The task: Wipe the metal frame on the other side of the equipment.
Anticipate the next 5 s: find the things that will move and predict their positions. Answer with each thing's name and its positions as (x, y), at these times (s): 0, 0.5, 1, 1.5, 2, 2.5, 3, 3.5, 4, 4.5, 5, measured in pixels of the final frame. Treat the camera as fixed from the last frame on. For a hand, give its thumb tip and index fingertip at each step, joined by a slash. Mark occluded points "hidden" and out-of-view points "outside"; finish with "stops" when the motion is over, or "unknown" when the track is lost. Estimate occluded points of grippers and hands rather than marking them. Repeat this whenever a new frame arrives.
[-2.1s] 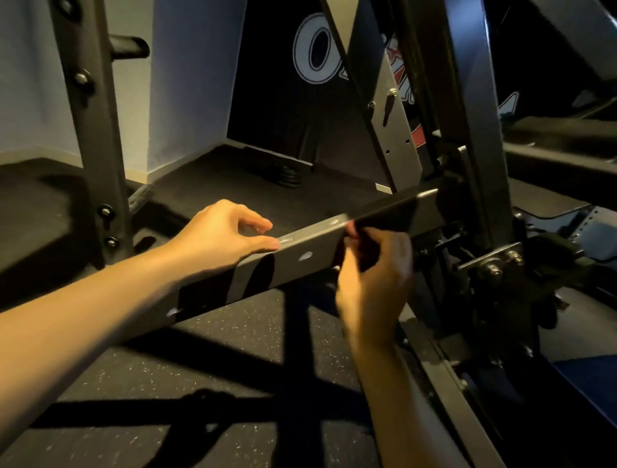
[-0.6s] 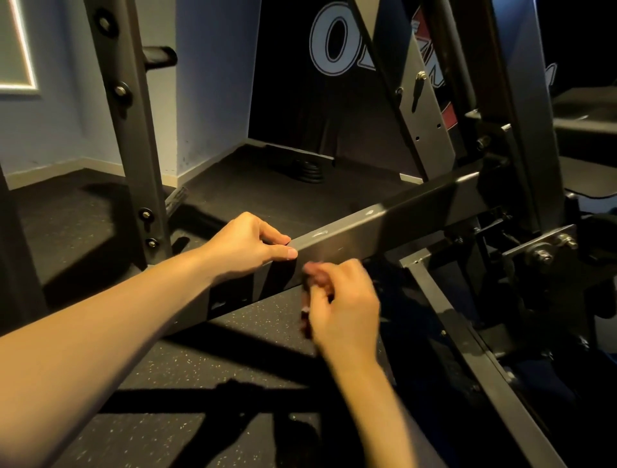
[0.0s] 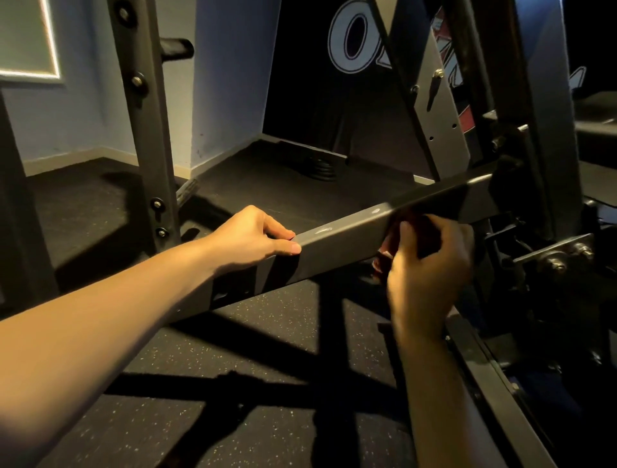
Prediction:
reddish-brown cleaning cloth: (403, 241) (381, 267) (371, 254) (305, 269) (245, 295) (248, 296) (247, 299) (216, 310) (231, 298) (216, 295) (192, 334)
left hand: (299, 246)/(297, 236) (298, 244)/(296, 234) (298, 245)/(294, 235) (258, 259)/(260, 243) (234, 267)/(237, 251) (222, 273)/(227, 253) (222, 272)/(225, 255) (217, 276)/(222, 257) (205, 278)/(208, 262) stops
right hand: (401, 230)/(414, 217) (375, 262)/(384, 250) (373, 242)/(392, 234) (298, 273)/(309, 262) (251, 296)/(253, 285) (254, 293)/(259, 282) (250, 300)/(257, 294) (223, 310)/(226, 304) (238, 293)/(244, 292) (229, 288)/(229, 296) (206, 324)/(204, 334)

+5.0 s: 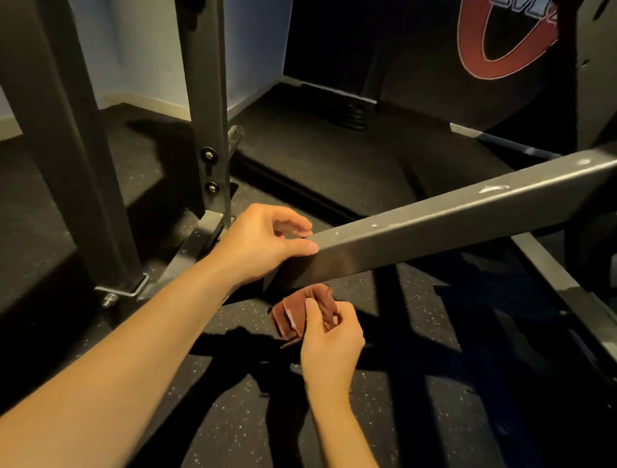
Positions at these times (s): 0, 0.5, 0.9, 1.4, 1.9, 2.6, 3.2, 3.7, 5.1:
reddish-brown cleaning cloth: (303, 310) (312, 296) (281, 303) (258, 303) (252, 311) (275, 299) (270, 290) (246, 302) (181, 325)
left hand: (316, 246)/(312, 230) (308, 246)/(310, 227) (272, 263)/(269, 240) (273, 262)/(267, 241) (267, 264)/(265, 242) (303, 294)/(299, 290) (273, 279)/(265, 279) (248, 296)/(248, 298) (168, 322)/(180, 323)
right hand: (316, 298)/(317, 310) (324, 286)/(320, 301) (296, 295)/(288, 308) (271, 289)/(261, 303) (262, 299)/(256, 315) (289, 337)/(273, 296) (316, 310)/(318, 267) (322, 327)/(317, 282) (316, 333)/(312, 287)

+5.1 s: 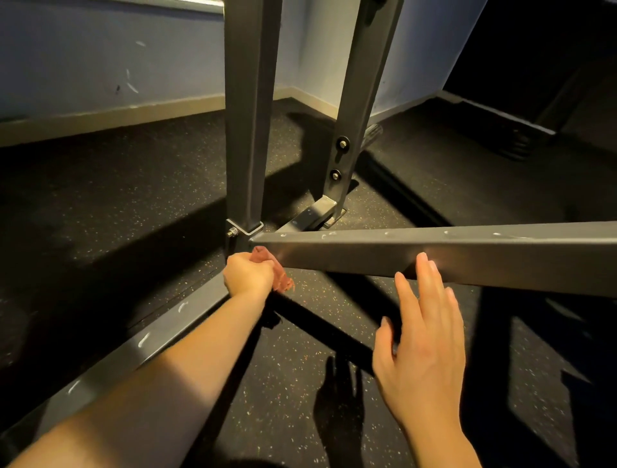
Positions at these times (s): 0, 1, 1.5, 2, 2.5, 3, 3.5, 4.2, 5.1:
reddish-brown cleaning cloth: (272, 268) (270, 226) (279, 224) (284, 227) (288, 229) (291, 226) (317, 226) (299, 224) (387, 228)
left hand: (264, 262)/(272, 266) (275, 220)/(279, 214) (286, 219)/(284, 214) (286, 224)/(290, 221) (291, 226)/(300, 220) (298, 224)/(302, 219) (324, 222)/(325, 219) (314, 219)/(309, 227) (391, 231)/(400, 220)
right hand: (386, 326)/(398, 278) (362, 305)/(374, 264) (349, 316)/(354, 274) (348, 319)/(352, 276) (351, 322)/(353, 276) (355, 313)/(362, 267) (438, 284)/(495, 287) (440, 251)/(590, 282) (447, 265)/(593, 275)

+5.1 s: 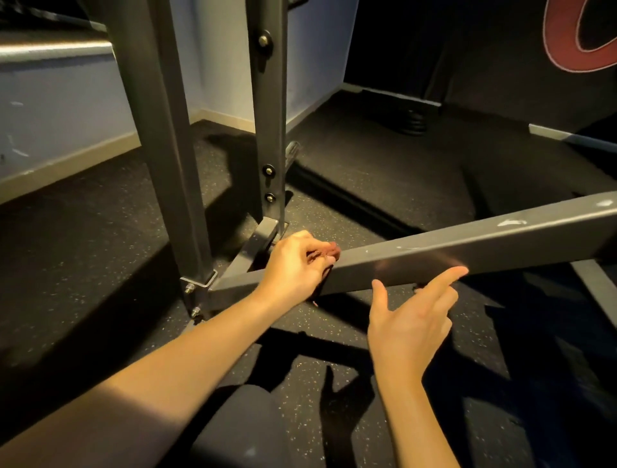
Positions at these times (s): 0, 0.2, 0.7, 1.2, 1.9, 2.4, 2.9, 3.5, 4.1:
reddish-brown cleaning cloth: (325, 257) (282, 262) (323, 252) (366, 249) (350, 246) (375, 243) (432, 237) (455, 228) (549, 206)
left hand: (329, 258)/(333, 247) (286, 262)/(292, 255) (327, 255)/(334, 246) (368, 247)/(376, 236) (360, 247)/(367, 237) (385, 243)/(393, 231) (431, 247)/(445, 230) (473, 227)/(474, 215) (566, 204)/(576, 187)
right hand: (373, 277)/(460, 263) (411, 274)/(502, 259) (424, 274)/(514, 244) (423, 272)/(517, 245) (429, 287)/(521, 242) (479, 273)/(579, 252) (470, 289)/(563, 251) (478, 289)/(573, 251) (494, 304)/(593, 247)

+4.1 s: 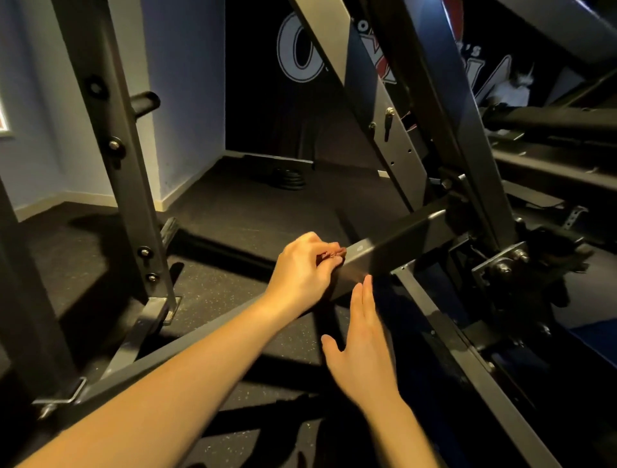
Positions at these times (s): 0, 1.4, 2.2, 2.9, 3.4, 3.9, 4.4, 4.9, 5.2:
reddish-brown cleaning cloth: (332, 257) (368, 236) (363, 244) (328, 265) (284, 304) (327, 276) (408, 273) (353, 301) (397, 273)
left hand: (338, 254)/(343, 242) (368, 236)/(377, 232) (353, 252)/(372, 233) (311, 272)/(332, 247) (284, 289)/(293, 278) (330, 261)/(317, 256) (343, 271)/(326, 248) (342, 271)/(328, 257) (345, 261)/(331, 245)
right hand: (322, 332)/(362, 277) (354, 298)/(386, 256) (360, 302)/(386, 254) (366, 309)/(387, 259) (354, 292)/(370, 255) (328, 263)/(341, 259) (426, 263)/(440, 259) (367, 285)/(364, 283) (416, 254)/(426, 248)

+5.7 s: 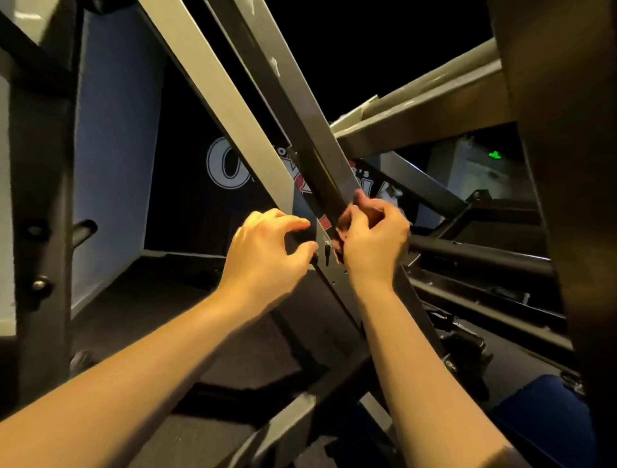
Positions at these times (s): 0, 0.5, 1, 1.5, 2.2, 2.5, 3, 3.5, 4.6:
reddish-brown cleaning cloth: (355, 218) (324, 157) (300, 112) (287, 87) (263, 1) (270, 7) outside outside (272, 82)
left hand: (314, 237)/(306, 216) (263, 129)/(259, 114) (234, 66)/outside (224, 38)/outside outside outside outside outside outside
right hand: (354, 208)/(356, 200) (330, 149)/(333, 140) (303, 97)/(309, 98) (277, 78)/(289, 73) (227, 14)/outside (236, 19)/outside (236, 12)/outside (234, 9)/outside (257, 98)/(259, 78)

